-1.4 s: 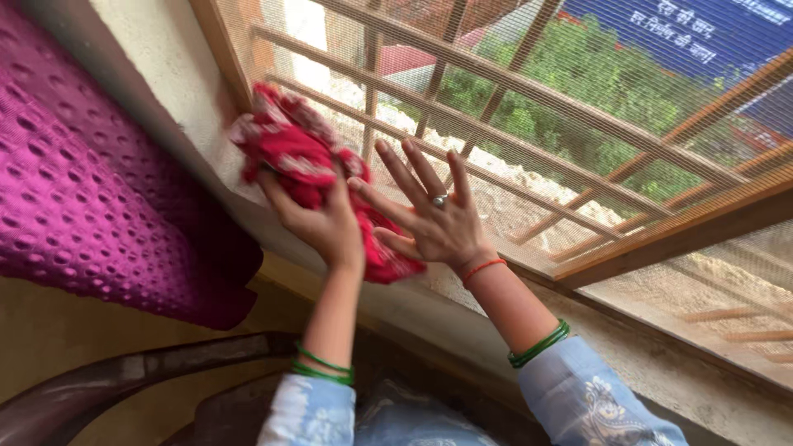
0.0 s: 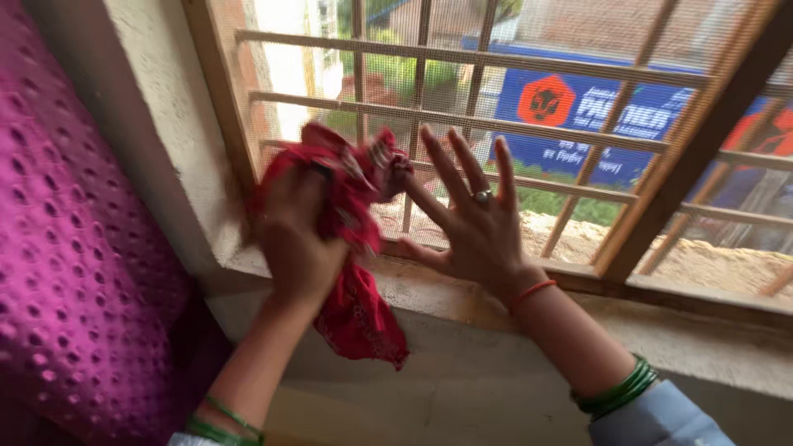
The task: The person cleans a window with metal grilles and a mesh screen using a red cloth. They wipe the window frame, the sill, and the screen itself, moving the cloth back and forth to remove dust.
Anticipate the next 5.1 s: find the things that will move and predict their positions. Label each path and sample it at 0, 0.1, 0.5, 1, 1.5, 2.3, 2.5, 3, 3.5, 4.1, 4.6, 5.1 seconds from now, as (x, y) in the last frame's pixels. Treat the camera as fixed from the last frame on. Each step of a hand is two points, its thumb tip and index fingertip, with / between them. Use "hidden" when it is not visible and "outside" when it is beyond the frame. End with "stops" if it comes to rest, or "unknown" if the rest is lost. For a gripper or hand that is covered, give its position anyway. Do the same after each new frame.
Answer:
red patterned cloth: (339, 204) (283, 188) (359, 209) (376, 213) (347, 215) (400, 225) (308, 233) (397, 233) (394, 237) (640, 285) (649, 305) (664, 307)
left hand: (345, 203)/(322, 163) (300, 174)/(272, 139) (372, 260)/(389, 222) (370, 255)/(404, 235) (367, 255)/(389, 230) (414, 277)/(441, 257) (324, 256)/(360, 232) (376, 265)/(418, 262) (417, 246)/(404, 198) (531, 288)/(557, 210) (530, 301)/(555, 180) (531, 298)/(558, 188)
right hand: (398, 237)/(403, 166) (407, 243)/(417, 161) (406, 263)/(446, 158) (415, 270)/(421, 187) (417, 272)/(416, 193) (432, 269)/(440, 190) (432, 277)/(436, 193) (437, 268)/(430, 196) (434, 257)/(452, 181) (661, 243)/(720, 229) (664, 280)/(695, 247) (664, 266)/(692, 263)

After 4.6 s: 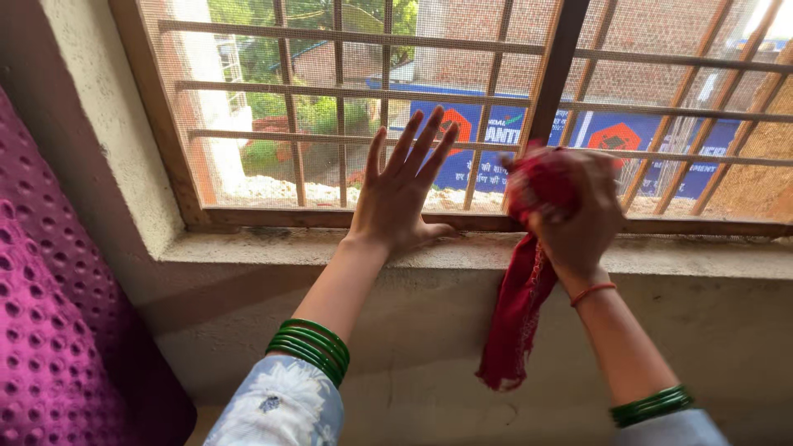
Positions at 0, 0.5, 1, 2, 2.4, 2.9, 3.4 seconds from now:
red patterned cloth: (540, 217) (550, 216) (584, 220) (671, 222) (631, 236) (691, 221) (655, 226)
left hand: (457, 240)/(455, 126) (457, 237)/(458, 130) (457, 239)/(459, 129) (586, 236)/(614, 138) (579, 214)/(608, 135) (585, 237)/(607, 140) (581, 216)/(602, 138)
right hand: (546, 197)/(558, 163) (544, 186)/(560, 176) (579, 181)/(596, 174) (653, 192)/(680, 168) (607, 211)/(620, 196) (651, 201)/(698, 172) (594, 206)/(649, 158)

